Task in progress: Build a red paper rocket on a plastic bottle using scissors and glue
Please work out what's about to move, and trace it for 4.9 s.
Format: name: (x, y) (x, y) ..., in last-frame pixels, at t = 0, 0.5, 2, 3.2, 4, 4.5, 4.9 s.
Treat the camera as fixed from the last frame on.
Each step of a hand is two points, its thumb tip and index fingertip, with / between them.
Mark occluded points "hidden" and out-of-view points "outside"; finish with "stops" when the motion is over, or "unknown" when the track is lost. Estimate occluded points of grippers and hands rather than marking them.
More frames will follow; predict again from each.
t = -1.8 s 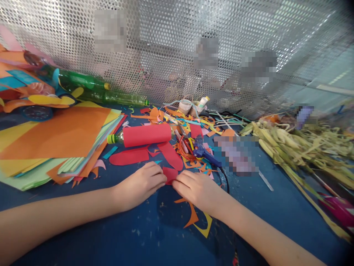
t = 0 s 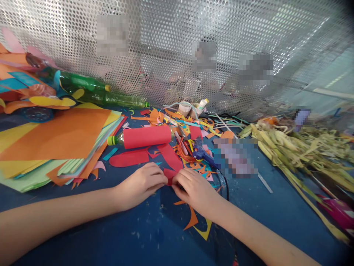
left hand: (165, 183)/(168, 186) (164, 183)/(170, 184) (166, 185)/(170, 187) (161, 189)/(167, 193) stops
right hand: (175, 184)/(176, 188) (175, 185)/(176, 188) (176, 187)/(176, 189) (173, 190)/(172, 192) (175, 193)/(171, 192) (176, 192)/(170, 191) (174, 189)/(171, 192)

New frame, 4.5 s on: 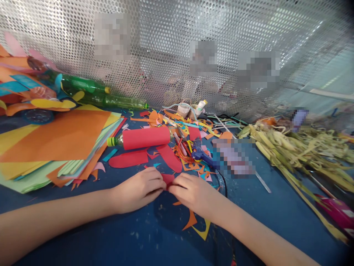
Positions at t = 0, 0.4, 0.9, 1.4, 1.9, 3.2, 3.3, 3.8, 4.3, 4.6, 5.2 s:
left hand: (163, 190)/(167, 193) (163, 187)/(167, 191) (163, 187)/(169, 191) (163, 187)/(168, 191) (163, 188)/(167, 189) (163, 187)/(167, 188) (163, 188)/(166, 189) (163, 185)/(168, 187) (163, 185)/(168, 188) (162, 185)/(168, 188) (162, 184)/(168, 184)

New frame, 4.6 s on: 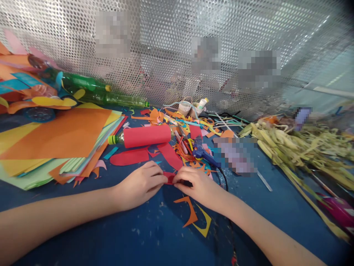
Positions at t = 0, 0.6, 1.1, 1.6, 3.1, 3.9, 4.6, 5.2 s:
small red paper rolled into a tube: (169, 178) (168, 177) (168, 176) (169, 176) (169, 175) (168, 175) (174, 170) (175, 175)
left hand: (163, 183)/(168, 185) (163, 181)/(169, 181) (163, 181)/(168, 182) (163, 179)/(169, 180) (162, 178)/(169, 178) (163, 176)/(168, 175) unknown
right hand: (177, 184)/(174, 186) (176, 184)/(174, 185) (176, 182)/(173, 183) (175, 182)/(171, 182) (176, 178)/(174, 179) (176, 176)/(174, 177) (180, 167)/(176, 166) (175, 182)/(175, 180)

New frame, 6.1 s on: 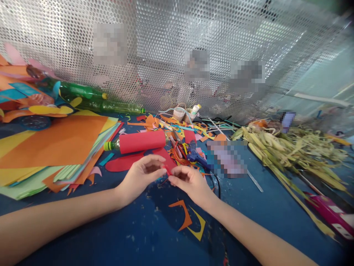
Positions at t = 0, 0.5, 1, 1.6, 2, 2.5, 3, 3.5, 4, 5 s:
small red paper rolled into a tube: (168, 171) (167, 174) (168, 171) (167, 171) (166, 172) (167, 172) (167, 171) (153, 151) (156, 155) (158, 158)
blue hot glue gun: (197, 158) (197, 158) (197, 158) (197, 158) (197, 158) (197, 158) (197, 158) (194, 155) (187, 166) (181, 167)
left hand: (166, 171)/(165, 164) (165, 172)/(165, 168) (165, 168)/(164, 163) (166, 170)/(167, 168) (165, 170)/(161, 161) (165, 170)/(163, 166) (166, 168)/(165, 168) (152, 148)/(152, 150) (156, 154)/(155, 154) (159, 158)/(159, 155)
right hand: (169, 178)/(170, 177) (167, 181)/(169, 180) (170, 176)/(171, 173) (169, 176)/(170, 175) (168, 178)/(169, 176) (168, 179)/(168, 176) (172, 175)/(171, 172) (198, 162)/(196, 151) (181, 172)/(181, 169) (176, 172)/(174, 168)

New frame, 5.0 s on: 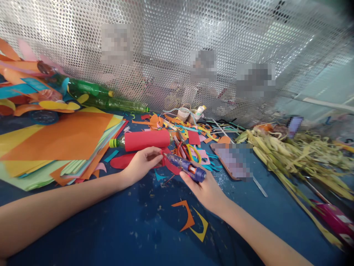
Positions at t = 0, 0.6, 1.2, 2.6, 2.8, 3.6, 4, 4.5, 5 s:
small red paper rolled into a tube: (163, 157) (164, 157) (164, 157) (162, 154) (161, 154) (164, 158) (164, 160) (174, 174) (175, 174)
blue hot glue gun: (187, 167) (186, 167) (186, 167) (184, 169) (184, 169) (196, 157) (195, 158) (202, 163) (202, 163)
left hand: (164, 157)/(164, 154) (164, 157)/(164, 155) (165, 157)/(164, 155) (161, 152)/(160, 152) (160, 151)/(160, 151) (165, 157)/(163, 156) (166, 159)/(163, 157) (174, 174)/(172, 170) (171, 173)/(173, 172)
right hand: (182, 172)/(180, 167) (181, 172)/(181, 170) (181, 172)/(180, 170) (180, 174)/(179, 168) (180, 175)/(179, 172) (197, 163)/(197, 154) (200, 166)/(197, 154) (176, 182)/(176, 175) (180, 176)/(176, 176)

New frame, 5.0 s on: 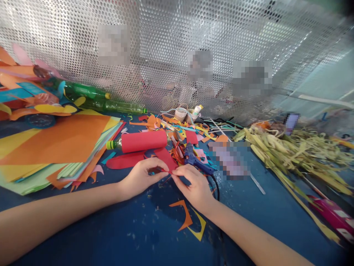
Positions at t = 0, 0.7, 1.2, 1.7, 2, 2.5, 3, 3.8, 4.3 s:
small red paper rolled into a tube: (170, 174) (171, 174) (168, 178) (165, 177) (167, 176) (164, 174) (164, 182) (184, 160) (173, 169)
red paper wing cutout: (167, 159) (167, 159) (167, 159) (167, 159) (167, 159) (167, 159) (162, 171) (168, 174) (161, 181)
thin red paper stick: (149, 168) (149, 168) (149, 168) (155, 178) (161, 177) hidden hidden hidden hidden
left hand: (167, 173)/(169, 172) (166, 172)/(167, 171) (156, 162)/(155, 163) (165, 171)/(163, 174) (167, 180)/(167, 179) (156, 160)/(160, 158) (159, 167)/(165, 161) (163, 172)/(169, 166) (160, 176)/(174, 164)
right hand: (176, 176)/(172, 176) (179, 174)/(176, 174) (178, 171)/(175, 173) (173, 180)/(167, 179) (173, 181)/(168, 179) (173, 178)/(166, 174) (173, 181)/(169, 178) (188, 166)/(186, 162) (184, 176)/(180, 171)

